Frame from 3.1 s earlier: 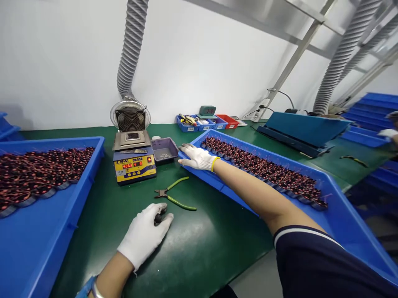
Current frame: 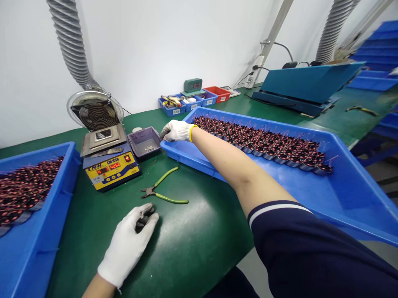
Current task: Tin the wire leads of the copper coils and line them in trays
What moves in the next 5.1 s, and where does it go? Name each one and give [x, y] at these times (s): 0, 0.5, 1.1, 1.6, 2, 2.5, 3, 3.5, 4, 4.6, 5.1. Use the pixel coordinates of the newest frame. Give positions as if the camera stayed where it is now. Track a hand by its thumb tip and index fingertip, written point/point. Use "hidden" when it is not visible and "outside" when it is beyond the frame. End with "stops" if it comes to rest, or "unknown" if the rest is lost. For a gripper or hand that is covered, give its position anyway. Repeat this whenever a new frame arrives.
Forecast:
copper coil with wire leads: hidden hidden hidden hidden hidden hidden hidden hidden hidden outside [109, 216]
left hand: [156, 213]/[153, 204] [156, 213]/[153, 205] [156, 213]/[154, 205] [156, 212]/[153, 204] [156, 212]/[154, 205] [156, 213]/[152, 204] [155, 212]/[152, 204] [144, 224]/[140, 212] outside outside [120, 207]/[118, 208]

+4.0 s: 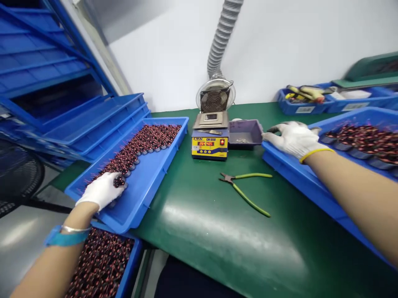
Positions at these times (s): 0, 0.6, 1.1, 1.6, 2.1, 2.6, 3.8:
copper coil with wire leads: hidden [128, 176] [206, 174] [228, 145] [225, 101] [219, 103] [217, 104]
left hand: [125, 183]/[123, 174] [130, 179]/[127, 174] [216, 173]/[212, 173] [195, 156]/[203, 158] [205, 159]/[209, 160] [209, 160]/[211, 162] [211, 161]/[213, 162]

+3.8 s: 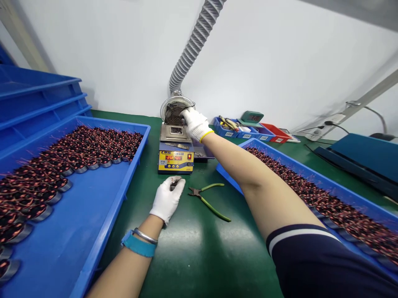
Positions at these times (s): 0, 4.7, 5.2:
right hand: [186, 122]/[181, 114] [190, 236]/[188, 199] [199, 181]/[199, 164]

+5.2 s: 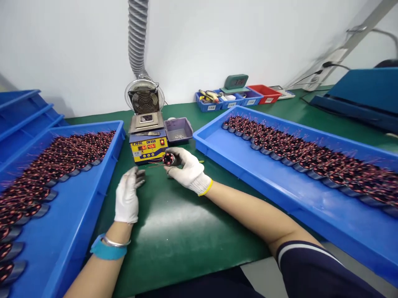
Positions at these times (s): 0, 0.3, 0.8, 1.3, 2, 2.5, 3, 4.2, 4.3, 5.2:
copper coil with wire leads: [169, 159] [161, 115] [138, 99] [137, 104] [138, 99] [158, 100] [243, 119] hidden hidden hidden
copper coil with wire leads: hidden hidden hidden hidden hidden hidden hidden hidden [9, 270] [143, 196]
left hand: [130, 169]/[136, 164] [151, 168]/[149, 165] [156, 171]/[154, 167] [157, 172]/[154, 167] [157, 172]/[155, 167] [157, 172]/[155, 167] [157, 172]/[154, 167] [25, 257]/[36, 237] [8, 267]/[18, 257] [151, 192]/[148, 191]
right hand: [166, 164]/[165, 148] [159, 120]/[158, 106] [139, 104]/[143, 101] [138, 110]/[144, 105] [138, 104]/[143, 100] [151, 100]/[158, 104] [235, 123]/[236, 121] unknown

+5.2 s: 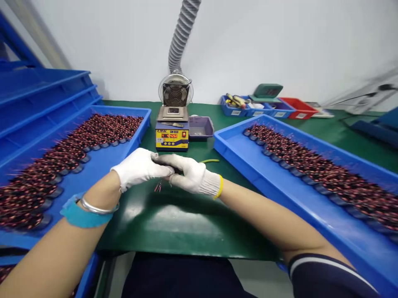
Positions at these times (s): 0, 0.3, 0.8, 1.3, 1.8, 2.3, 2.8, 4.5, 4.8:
copper coil with wire leads: [167, 172] [185, 147] [185, 88] [173, 94] [174, 96] [177, 91] [177, 97] hidden hidden
left hand: [175, 170]/[171, 169] [150, 134]/[157, 141] [180, 162]/[178, 160] [181, 166]/[181, 164] [182, 167]/[182, 164] [182, 166]/[182, 164] [182, 167]/[182, 164] [158, 179]/[155, 161] [90, 159]/[69, 159]
right hand: [165, 178]/[154, 160] [178, 153]/[177, 137] [181, 95]/[183, 87] [174, 100]/[175, 95] [175, 103]/[175, 97] [175, 94]/[177, 91] [177, 101]/[177, 95] unknown

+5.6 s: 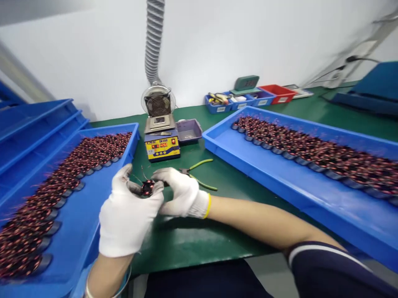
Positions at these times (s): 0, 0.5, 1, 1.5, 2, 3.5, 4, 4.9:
copper coil with wire leads: [147, 188] [175, 178] [172, 190] [174, 190] [175, 188] [160, 103] [158, 108] [171, 112]
left hand: [158, 183]/[126, 166] [176, 176]/[179, 165] [130, 162]/[147, 157] [166, 179]/[159, 188] [165, 183]/[162, 189] [172, 172]/[173, 173] stops
right hand: [155, 204]/[153, 176] [176, 190]/[171, 175] [171, 202]/[168, 193] [173, 201]/[168, 189] [174, 201]/[169, 189] [155, 106]/[157, 104] [154, 112]/[155, 109] [164, 111]/[165, 104]

